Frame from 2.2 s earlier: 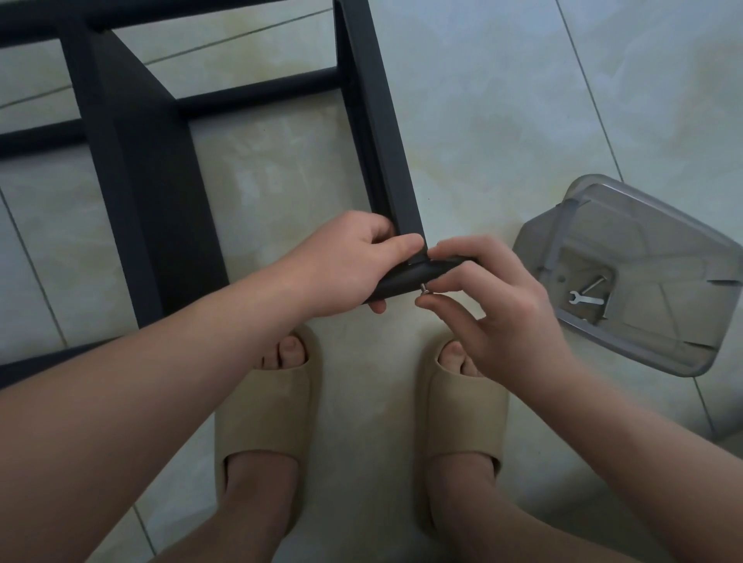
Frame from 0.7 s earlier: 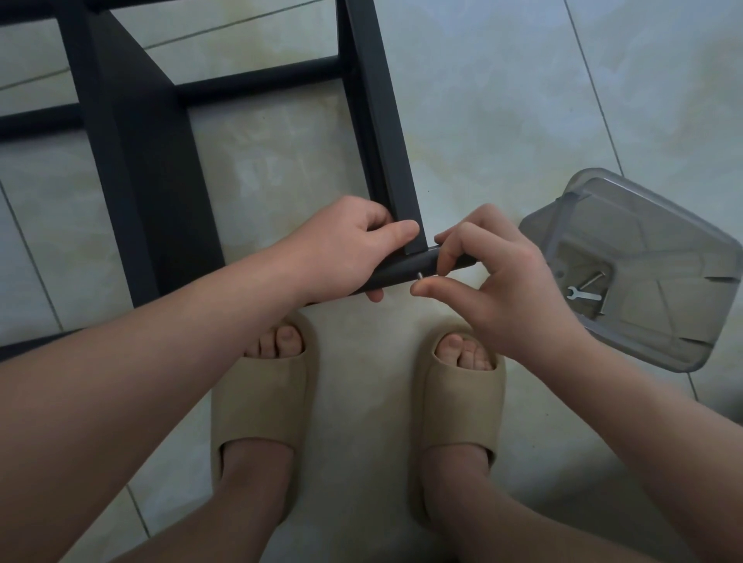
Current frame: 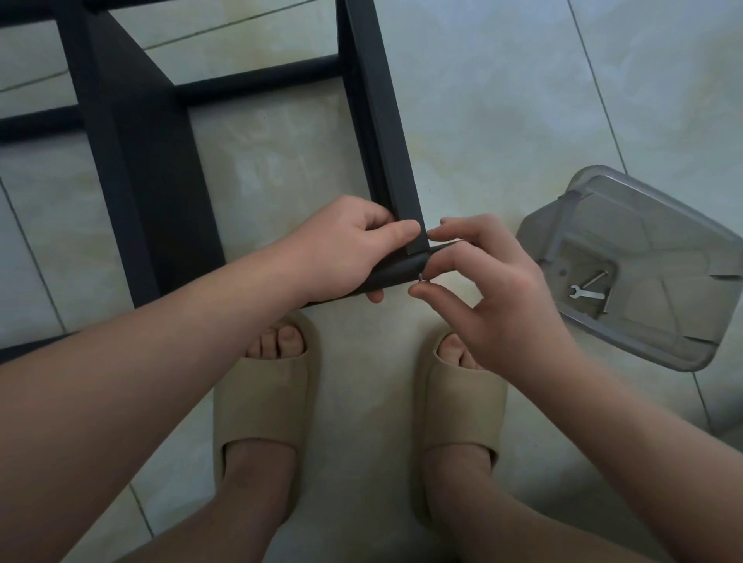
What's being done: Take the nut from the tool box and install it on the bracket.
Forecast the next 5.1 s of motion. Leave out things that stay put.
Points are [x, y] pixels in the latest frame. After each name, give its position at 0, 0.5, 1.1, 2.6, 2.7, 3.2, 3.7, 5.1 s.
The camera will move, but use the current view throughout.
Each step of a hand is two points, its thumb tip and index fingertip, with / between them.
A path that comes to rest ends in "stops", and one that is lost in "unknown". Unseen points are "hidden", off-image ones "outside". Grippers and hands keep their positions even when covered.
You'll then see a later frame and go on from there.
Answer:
right hand: [419, 283]/[436, 280] [428, 285]/[439, 285] [437, 274]/[441, 278] [415, 293]/[435, 249] [417, 290]/[433, 251] [417, 289]/[431, 246] [422, 289]/[444, 245] [425, 283]/[433, 280]

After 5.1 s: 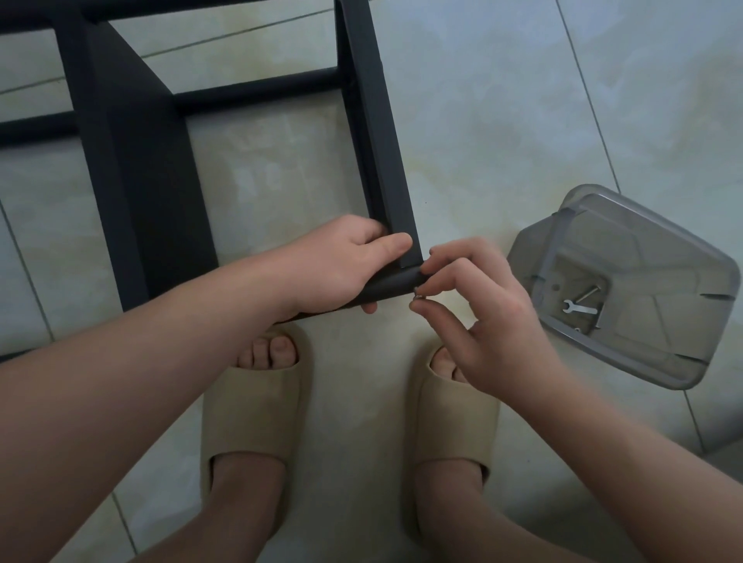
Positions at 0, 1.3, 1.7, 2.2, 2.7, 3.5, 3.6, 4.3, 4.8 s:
small silver bolt: [417, 296] [416, 293] [416, 290] [415, 290] [405, 273] [397, 265] stops
small metal nut: hidden hidden [578, 331] [578, 331] [578, 331] [578, 331] [578, 331] [583, 290] [590, 218]
left hand: [409, 234]/[391, 273] [404, 234]/[388, 268] [402, 236]/[382, 268] [402, 236]/[386, 266] [392, 221]/[374, 250] [560, 322]/[582, 301] [552, 316]/[563, 301] [553, 321]/[541, 305] [516, 183]/[545, 233]
right hand: [418, 298]/[427, 295] [416, 291]/[434, 297] [416, 286]/[432, 296] [415, 290]/[442, 288] [410, 277]/[425, 255] [617, 311]/[610, 285] [621, 302]/[612, 289] [593, 320]/[588, 317] [578, 231]/[600, 226]

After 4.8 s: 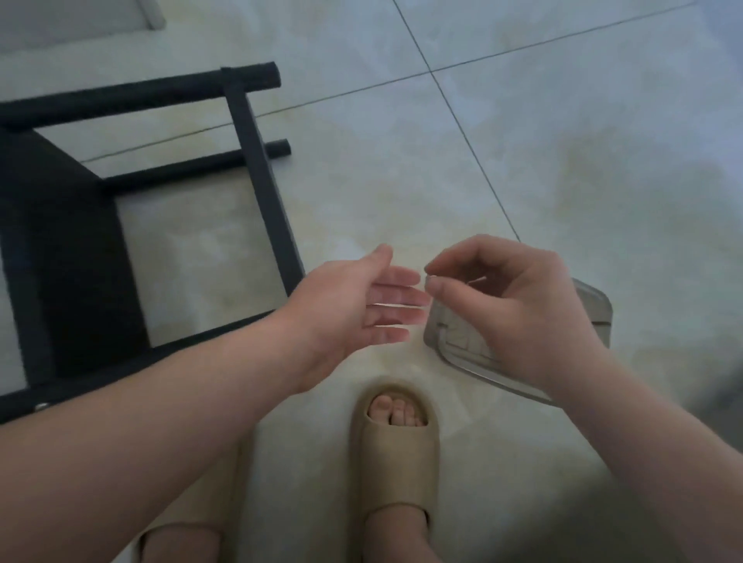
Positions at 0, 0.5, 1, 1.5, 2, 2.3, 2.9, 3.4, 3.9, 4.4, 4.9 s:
left hand: [385, 249]/[417, 286] [230, 289]/[260, 257] [278, 289]/[294, 296] [286, 304]/[300, 308] [287, 277]/[278, 297] [286, 299]/[294, 302] [287, 305]/[294, 299] [296, 304]/[306, 299] [297, 304]/[309, 305] stops
right hand: [425, 285]/[430, 281] [314, 313]/[314, 235] [282, 333]/[252, 209] [281, 333]/[251, 209] [281, 331]/[251, 211] stops

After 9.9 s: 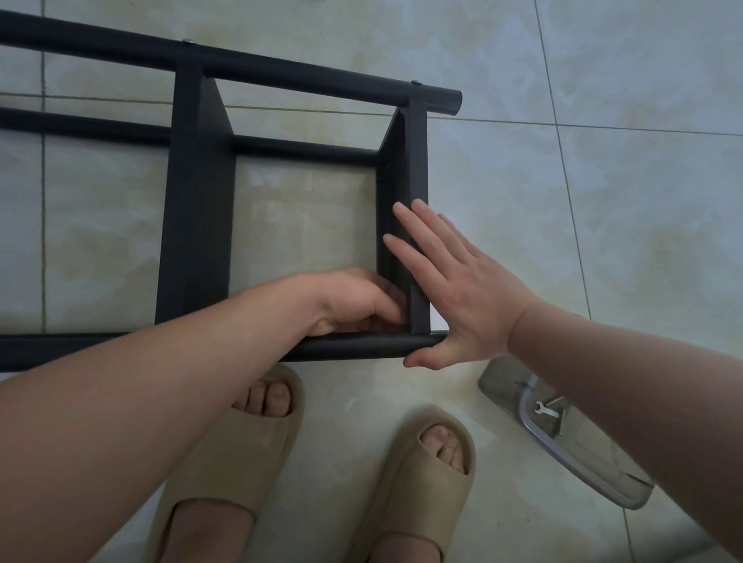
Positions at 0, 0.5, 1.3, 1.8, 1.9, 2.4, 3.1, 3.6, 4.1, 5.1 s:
right hand: [393, 350]/[395, 229] [394, 350]/[395, 229] [393, 350]/[394, 229] [394, 350]/[395, 229] [394, 350]/[395, 228] [398, 343]/[408, 252] [402, 353]/[410, 260] stops

